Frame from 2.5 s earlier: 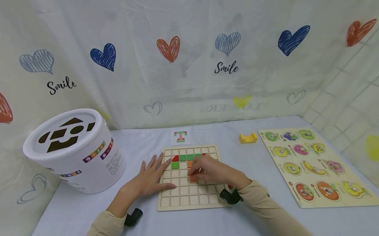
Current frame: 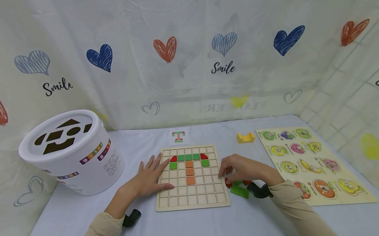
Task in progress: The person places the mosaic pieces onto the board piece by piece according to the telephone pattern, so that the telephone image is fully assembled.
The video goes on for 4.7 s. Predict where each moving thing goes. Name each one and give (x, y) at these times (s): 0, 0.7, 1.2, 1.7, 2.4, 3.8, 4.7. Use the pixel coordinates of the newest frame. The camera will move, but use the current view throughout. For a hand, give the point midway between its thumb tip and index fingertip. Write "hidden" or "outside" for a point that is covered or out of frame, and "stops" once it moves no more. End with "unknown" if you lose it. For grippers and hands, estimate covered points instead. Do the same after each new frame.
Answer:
red quarter-circle tile: (229, 184) (231, 178) (233, 173) (234, 173) (220, 170) (199, 180) (199, 180)
right hand: (227, 182) (232, 181) (235, 178) (237, 177) (223, 174) (202, 180) (205, 181)

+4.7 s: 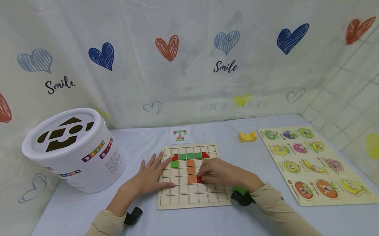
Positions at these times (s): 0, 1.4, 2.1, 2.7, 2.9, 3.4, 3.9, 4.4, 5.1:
red quarter-circle tile: hidden (253, 171) (253, 172) (233, 162) (215, 161) (185, 172) (183, 180) stops
right hand: (206, 180) (256, 176) (258, 175) (237, 164) (219, 164) (189, 175) (186, 181) stops

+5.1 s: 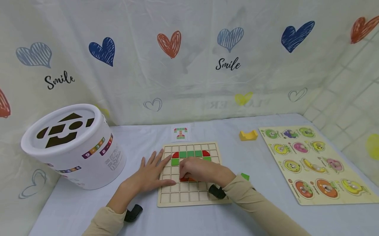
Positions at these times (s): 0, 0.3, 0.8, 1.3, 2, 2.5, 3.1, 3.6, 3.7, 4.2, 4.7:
green square tile: (245, 176) (245, 176) (245, 176) (245, 176) (245, 178) (244, 178) (229, 170) (187, 182) (185, 184) (184, 187) (184, 187)
right hand: (187, 181) (186, 181) (195, 178) (239, 177) (248, 182) (248, 182) (232, 172) (192, 183) (189, 185) (186, 187) (187, 187)

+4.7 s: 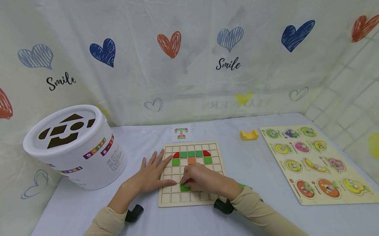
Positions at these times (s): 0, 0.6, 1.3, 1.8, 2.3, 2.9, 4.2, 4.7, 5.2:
green square tile: (239, 187) (239, 187) (239, 187) (239, 187) (237, 186) (237, 186) (193, 187) stops
right hand: (188, 187) (188, 188) (196, 192) (232, 188) (239, 191) (239, 188) (197, 187) stops

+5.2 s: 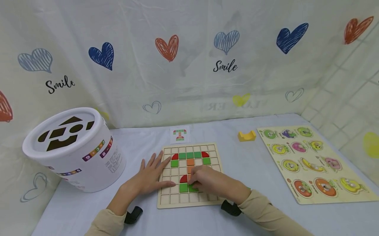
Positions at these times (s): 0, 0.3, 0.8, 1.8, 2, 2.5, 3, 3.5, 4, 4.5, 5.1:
green square tile: (246, 190) (246, 190) (246, 190) (246, 190) (246, 189) (244, 185) (246, 184) (241, 184) (224, 179) (204, 184) (203, 186)
right hand: (196, 188) (196, 188) (199, 189) (248, 192) (247, 192) (247, 190) (247, 189) (244, 188) (226, 178) (208, 183) (207, 187)

